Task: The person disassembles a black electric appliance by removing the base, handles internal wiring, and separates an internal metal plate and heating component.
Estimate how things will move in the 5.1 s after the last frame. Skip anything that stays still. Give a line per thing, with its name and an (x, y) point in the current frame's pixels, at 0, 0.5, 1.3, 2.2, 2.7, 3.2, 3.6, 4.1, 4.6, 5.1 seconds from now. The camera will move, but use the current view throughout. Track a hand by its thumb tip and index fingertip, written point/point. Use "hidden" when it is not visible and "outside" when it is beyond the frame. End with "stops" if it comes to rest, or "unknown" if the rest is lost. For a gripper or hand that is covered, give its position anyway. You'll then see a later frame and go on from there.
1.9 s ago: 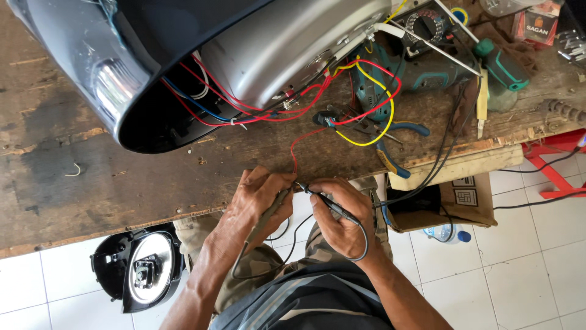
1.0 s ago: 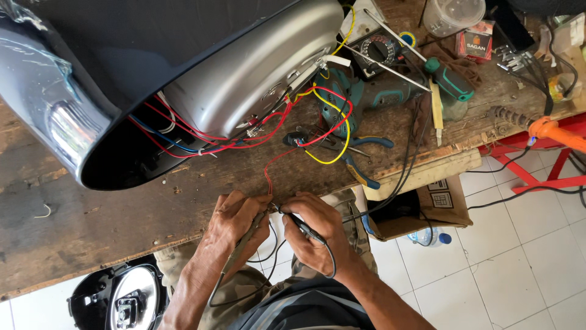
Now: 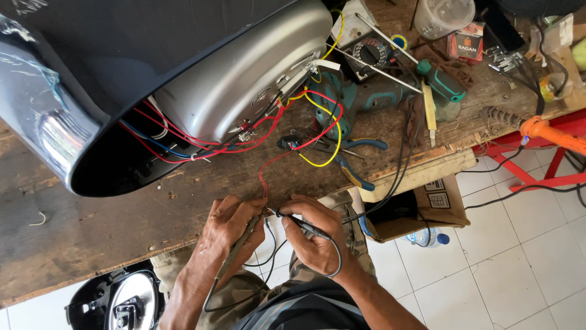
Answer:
gray-brown multimeter probe: (242, 240) (242, 241) (245, 234) (241, 240) (237, 239) (239, 241) (237, 243) (239, 239) (230, 234) (231, 234)
black multimeter probe: (307, 226) (303, 228) (385, 58) (395, 99) (300, 230) stops
right hand: (286, 225)/(283, 217) (282, 224)/(280, 219) (384, 62)/(370, 50) (384, 87)/(385, 55) (283, 228)/(280, 217) stops

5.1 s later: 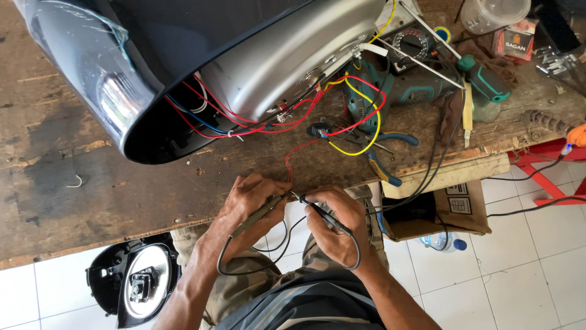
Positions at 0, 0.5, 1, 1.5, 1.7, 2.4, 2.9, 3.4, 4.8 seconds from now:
black multimeter probe: (327, 216) (326, 218) (326, 220) (323, 223) (321, 224) (323, 223) (325, 225) (332, 217) (310, 204)
thin red wire pair: (287, 159) (287, 158) (286, 159) (286, 159) (287, 160) (288, 160) (325, 177) (317, 174) (304, 156)
right hand: (308, 212)/(306, 205) (307, 216)/(305, 206) (310, 215)/(308, 208) (306, 218)/(306, 209) (307, 216)/(304, 209) (307, 217)/(305, 210) (309, 216)/(305, 212) (314, 215)/(313, 202) (302, 195)/(289, 187)

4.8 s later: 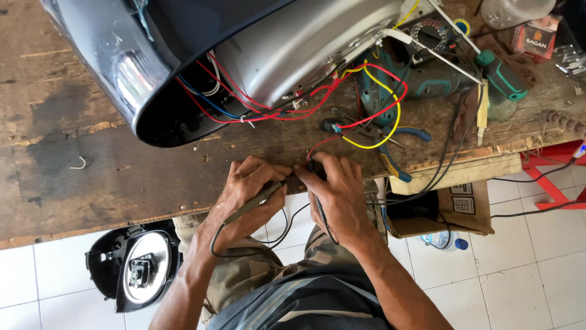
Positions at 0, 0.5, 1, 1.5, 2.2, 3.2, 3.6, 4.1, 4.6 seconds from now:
gray-brown multimeter probe: (256, 201) (253, 199) (256, 199) (259, 204) (264, 211) (270, 217) stops
black multimeter probe: (318, 197) (317, 197) (318, 197) (332, 214) (322, 202) (326, 212) (324, 214) (325, 214) (318, 215)
thin red wire pair: (314, 148) (313, 147) (314, 146) (317, 158) (297, 148) (299, 149) (304, 149) (305, 149) (308, 154)
left hand: (290, 194)/(288, 186) (292, 192)/(287, 184) (294, 191)/(289, 183) (291, 191)/(288, 184) (296, 199)/(293, 193) (295, 200)/(290, 202) (297, 199)/(292, 197) (298, 199)/(292, 200) (293, 199)/(298, 188)
right hand: (310, 188)/(296, 179) (311, 186)/(295, 177) (311, 186)/(296, 178) (318, 203)/(314, 181) (304, 194)/(301, 174) (310, 208)/(310, 195) (309, 206)/(308, 196) (309, 207)/(308, 197) (307, 204)/(304, 202)

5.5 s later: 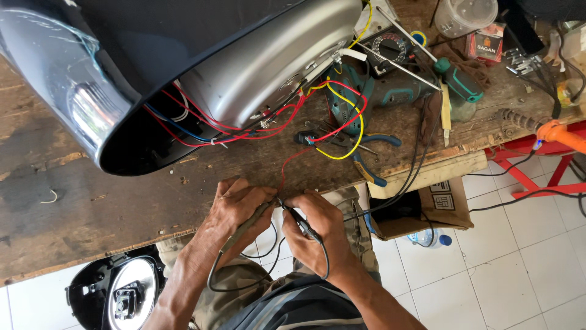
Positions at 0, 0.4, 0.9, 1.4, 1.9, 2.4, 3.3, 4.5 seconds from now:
black rice cooker: (181, 62) (181, 62) (181, 62) (181, 62) (181, 62) (181, 62) (181, 62) (219, 14)
gray-brown multimeter probe: (248, 225) (248, 225) (248, 226) (247, 225) (247, 225) (247, 225) (267, 245) hidden
black multimeter probe: (301, 222) (301, 222) (302, 222) (301, 222) (302, 223) (303, 223) (299, 259) hidden
thin red wire pair: (284, 165) (284, 165) (284, 164) (284, 164) (284, 165) (284, 164) (299, 176) (299, 176)
left hand: (273, 211)/(276, 201) (273, 212)/(277, 201) (273, 213)/(277, 204) (272, 213)/(277, 203) (272, 215)/(277, 203) (272, 212)/(276, 204) (266, 245)/(267, 197) (166, 68)/outside
right hand: (287, 216)/(285, 211) (287, 216)/(284, 210) (288, 217)/(286, 212) (287, 217)/(286, 211) (288, 217)/(286, 210) (287, 216)/(287, 211) (283, 247)/(273, 225) (455, 142)/(449, 119)

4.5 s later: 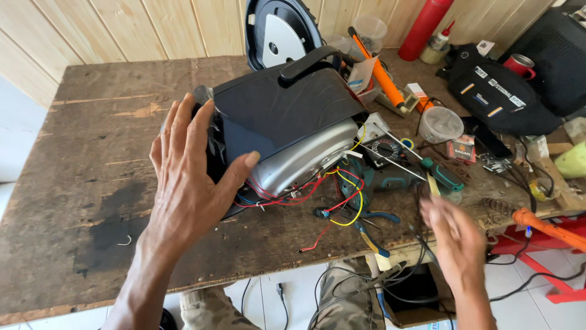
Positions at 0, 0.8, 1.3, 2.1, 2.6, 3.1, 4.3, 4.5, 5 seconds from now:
black rice cooker: (275, 133) (273, 140) (270, 141) (234, 152) (233, 183) (213, 171) (219, 166) (218, 166) (214, 167)
thin red wire pair: (319, 239) (319, 239) (319, 239) (319, 239) (319, 239) (319, 239) (289, 258) (291, 255) (292, 251)
left hand: (253, 163)/(214, 111) (187, 107)/(187, 115) (170, 109)/(188, 136) (113, 126)/(131, 138) (116, 159)/(126, 139) (253, 121)/(228, 135) (209, 125)/(180, 160) (209, 126)/(181, 161) (210, 129)/(186, 162)
right hand: (436, 221)/(433, 205) (352, 83)/(345, 102) (357, 93)/(343, 117) (334, 134)/(334, 120) (324, 180)/(336, 146) (287, 196)/(318, 147) (317, 134)/(317, 127) (316, 132)/(318, 127) (321, 123)/(321, 120)

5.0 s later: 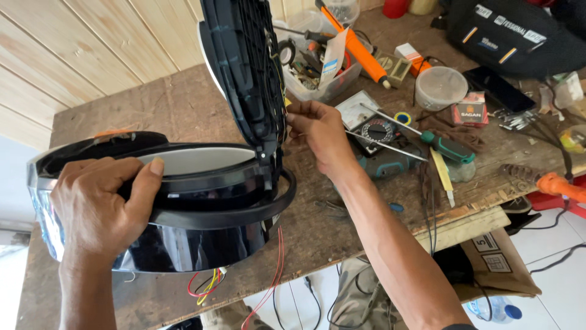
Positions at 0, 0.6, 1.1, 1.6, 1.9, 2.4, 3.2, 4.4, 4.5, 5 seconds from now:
black rice cooker: (163, 206) (164, 206) (164, 207) (160, 206) (160, 207) (163, 205) (163, 209) (157, 256) (175, 246) (165, 250)
thin red wire pair: (278, 266) (278, 265) (279, 269) (267, 268) (272, 265) (284, 261) (294, 254) hidden hidden hidden
left hand: (153, 165)/(136, 206) (155, 167)/(136, 205) (153, 169)/(131, 208) (141, 172)/(129, 208) (142, 170)/(117, 215) (143, 169)/(123, 210) (147, 177)/(120, 222) (228, 257)/(218, 267) (229, 252)/(212, 251) (278, 130)/(250, 105)
right hand: (288, 122)/(288, 118) (292, 131)/(288, 129) (291, 124)/(293, 130) (305, 118)/(301, 128) (310, 120)/(313, 110) (310, 109)/(307, 115) (322, 113)/(315, 114) (293, 159)/(307, 112) (298, 158)/(309, 112) (287, 175)/(312, 135)

